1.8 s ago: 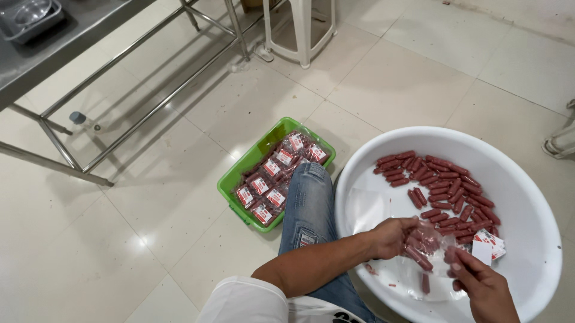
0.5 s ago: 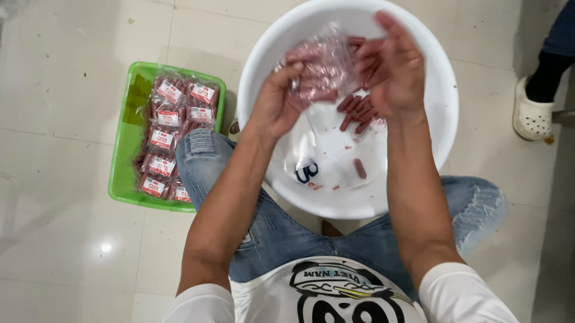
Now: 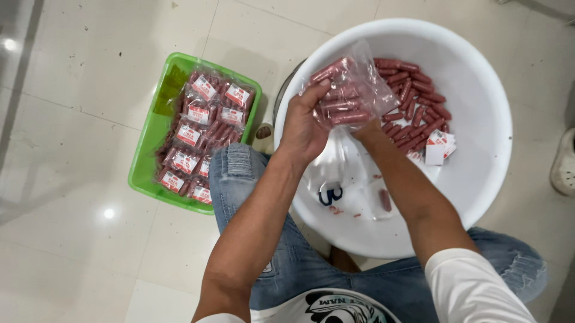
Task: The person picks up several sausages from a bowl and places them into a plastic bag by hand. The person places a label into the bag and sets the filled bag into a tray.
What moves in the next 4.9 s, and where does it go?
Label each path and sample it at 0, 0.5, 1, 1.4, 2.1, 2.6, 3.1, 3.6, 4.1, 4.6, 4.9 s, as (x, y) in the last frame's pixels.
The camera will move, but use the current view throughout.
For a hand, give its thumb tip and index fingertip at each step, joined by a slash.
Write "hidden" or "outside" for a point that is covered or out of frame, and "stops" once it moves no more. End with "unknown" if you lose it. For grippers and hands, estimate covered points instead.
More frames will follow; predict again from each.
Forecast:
clear plastic bag: (350, 88) (374, 108) (402, 176) (394, 185) (403, 177) (383, 125) (396, 130) (410, 175) (415, 195) (412, 201) (405, 193)
red and white paper label: hidden hidden hidden hidden hidden (439, 146) (443, 144) (468, 172) (482, 205) (445, 205) (430, 200)
small bunch of red sausages: (331, 72) (364, 87) hidden hidden hidden hidden hidden hidden hidden hidden hidden
small bunch of red sausages: hidden (423, 101) (434, 162) (411, 177) hidden hidden hidden hidden hidden hidden hidden
left hand: (328, 83)/(331, 79) (352, 86)/(375, 96) (392, 150)/(419, 160) (403, 170)/(406, 159) (394, 165)/(399, 164) (352, 109)/(363, 113) (370, 113)/(387, 116) (392, 148)/(405, 158) (400, 161)/(423, 177) (396, 164)/(416, 182) (391, 157)/(415, 172)
right hand: (351, 105)/(351, 90) (427, 105)/(430, 90) (421, 166)/(429, 158) (400, 175)/(410, 174) (421, 175)/(432, 143) (439, 160)/(444, 154) (454, 157)/(457, 158) (467, 177)/(470, 176) (482, 198)/(478, 203) (448, 202)/(436, 210) (441, 210)/(427, 205)

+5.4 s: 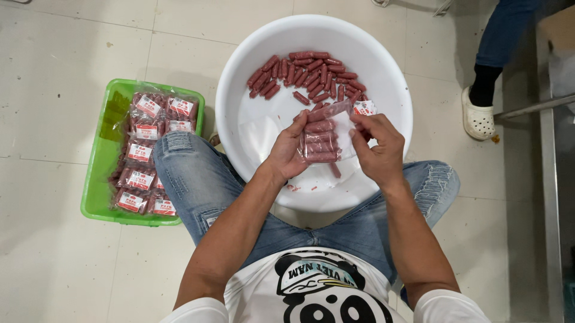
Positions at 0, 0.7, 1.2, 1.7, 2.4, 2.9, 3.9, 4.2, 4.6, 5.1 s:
clear plastic bag: (325, 134) (319, 131) (324, 119) (323, 127) (313, 125) (159, 96) (179, 139) (181, 133) (184, 124) (184, 124)
left hand: (304, 105)/(327, 120) (296, 105)/(318, 111) (297, 105)/(310, 110) (309, 117)/(309, 121) (306, 121)/(311, 111) (177, 81)/(193, 75) (184, 136)/(183, 131) unknown
right hand: (350, 129)/(352, 116) (319, 140)/(328, 131) (335, 126)/(337, 135) (328, 125)/(330, 118) (330, 102)/(334, 119) (331, 82)/(320, 81) (335, 153)/(336, 153) (320, 139)/(317, 137) (272, 142)/(275, 136) (342, 156)/(354, 148)

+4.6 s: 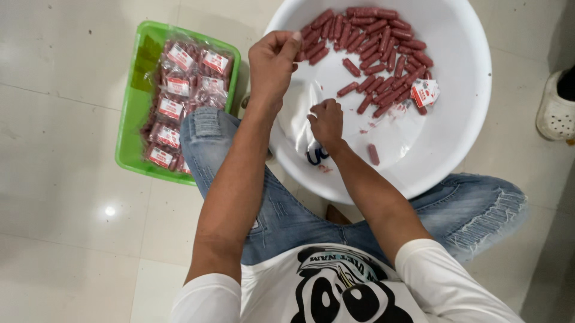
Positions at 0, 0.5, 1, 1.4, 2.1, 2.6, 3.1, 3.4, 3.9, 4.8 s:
clear plastic bag: hidden (375, 146) (376, 144) (393, 133) (392, 143) (390, 174) (384, 151) (393, 153) (373, 164) (384, 142)
left hand: (300, 34)/(302, 40) (333, 39)/(331, 43) (343, 68)/(338, 73) (382, 122)/(369, 97) (383, 111)/(389, 120) (389, 155)/(389, 106) (382, 114)/(386, 122) (381, 123)/(384, 128) (381, 139)/(369, 133) (377, 139)/(376, 128)
right hand: (310, 114)/(313, 107) (385, 140)/(400, 132) (396, 125)/(396, 128) (423, 119)/(423, 116) (411, 107)/(408, 118) (395, 143)/(393, 135) (397, 123)/(392, 129) (437, 127)/(414, 123) (375, 146)/(379, 145) (391, 133)/(413, 125)

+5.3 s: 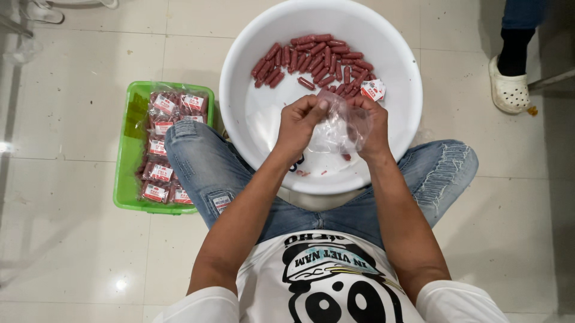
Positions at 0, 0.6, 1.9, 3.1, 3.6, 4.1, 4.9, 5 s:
clear plastic bag: (338, 124) (310, 69) (287, 69) (286, 73) (290, 72) (290, 76) (268, 54) (271, 58)
small red sausage: (345, 154) (345, 154) (288, 85) (291, 89) (291, 93) (293, 94) hidden hidden
small bunch of red sausages: hidden hidden hidden hidden (338, 71) (339, 58) (259, 60) (261, 62)
left hand: (326, 101)/(327, 97) (285, 53)/(297, 51) (268, 58)/(278, 58) (265, 66)/(275, 66) (266, 61)/(276, 63) (271, 68)/(282, 65) (240, 46)/(250, 48) (245, 49)/(255, 50)
right hand: (341, 111)/(345, 109) (355, 66)/(345, 67) (349, 104)/(349, 105) (343, 81)/(341, 73) (323, 77)/(336, 70) (340, 64)/(340, 52) (313, 103)/(316, 105) (316, 103)/(316, 103)

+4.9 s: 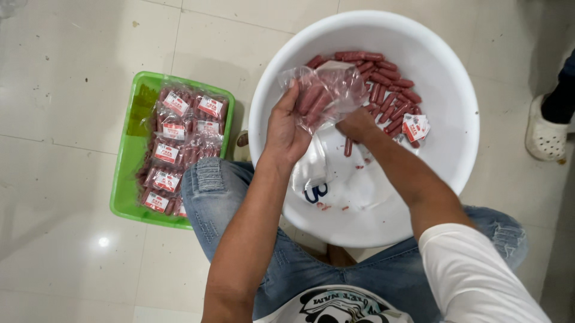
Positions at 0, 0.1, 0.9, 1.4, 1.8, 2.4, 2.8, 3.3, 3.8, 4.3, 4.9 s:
clear plastic bag: (325, 94) (326, 96) (344, 108) (323, 90) (326, 96) (365, 127) (366, 136) (364, 138) (358, 105) (349, 102) (377, 150)
red and white paper label: hidden hidden hidden hidden hidden hidden hidden hidden (420, 126) (416, 122) (418, 139)
small bunch of red sausages: hidden hidden hidden hidden hidden (402, 112) (397, 132) (364, 120) (340, 87) (333, 85) (369, 131)
left hand: (293, 79)/(305, 83) (297, 80)/(308, 84) (316, 86)/(335, 94) (289, 77)/(310, 77) (295, 80)/(314, 80) (347, 104)/(370, 112) (353, 119)/(362, 117) (369, 123)/(365, 121) (342, 104)/(353, 96) (332, 91)/(342, 90) (360, 127)/(377, 130)
right hand: (341, 118)/(343, 120) (345, 119)/(345, 119) (389, 80)/(383, 80) (356, 94)/(365, 90) (344, 87)/(344, 90) (387, 124)/(393, 106) (403, 139)/(408, 119) (382, 120)/(378, 114) (434, 95)/(429, 90) (416, 135)/(421, 129) (422, 152)/(431, 141)

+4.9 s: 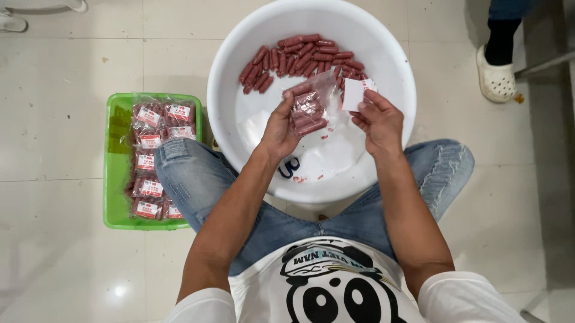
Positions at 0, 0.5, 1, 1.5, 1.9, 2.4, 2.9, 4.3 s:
clear plastic bag: (312, 105) (318, 125) (318, 127) (318, 130) (323, 131) (329, 137) (315, 131) (310, 120)
red and white paper label: (355, 95) (358, 102) (335, 117) (331, 124) (336, 128) (332, 133) hidden hidden
small bunch of red sausages: (300, 90) (307, 110) (306, 111) (310, 112) (314, 113) hidden hidden hidden
left hand: (290, 87)/(308, 89) (296, 107)/(312, 115) (294, 107)/(312, 115) (298, 106)/(316, 114) (299, 107)/(320, 114) (313, 114)/(331, 120) (303, 112)/(312, 117) (303, 114)/(304, 112)
right hand: (361, 104)/(366, 94) (361, 109)/(363, 113) (342, 123)/(343, 123) (341, 129)/(339, 128) (344, 131)/(344, 129) (336, 135)/(340, 132) (327, 127)/(323, 127) (314, 118)/(317, 116)

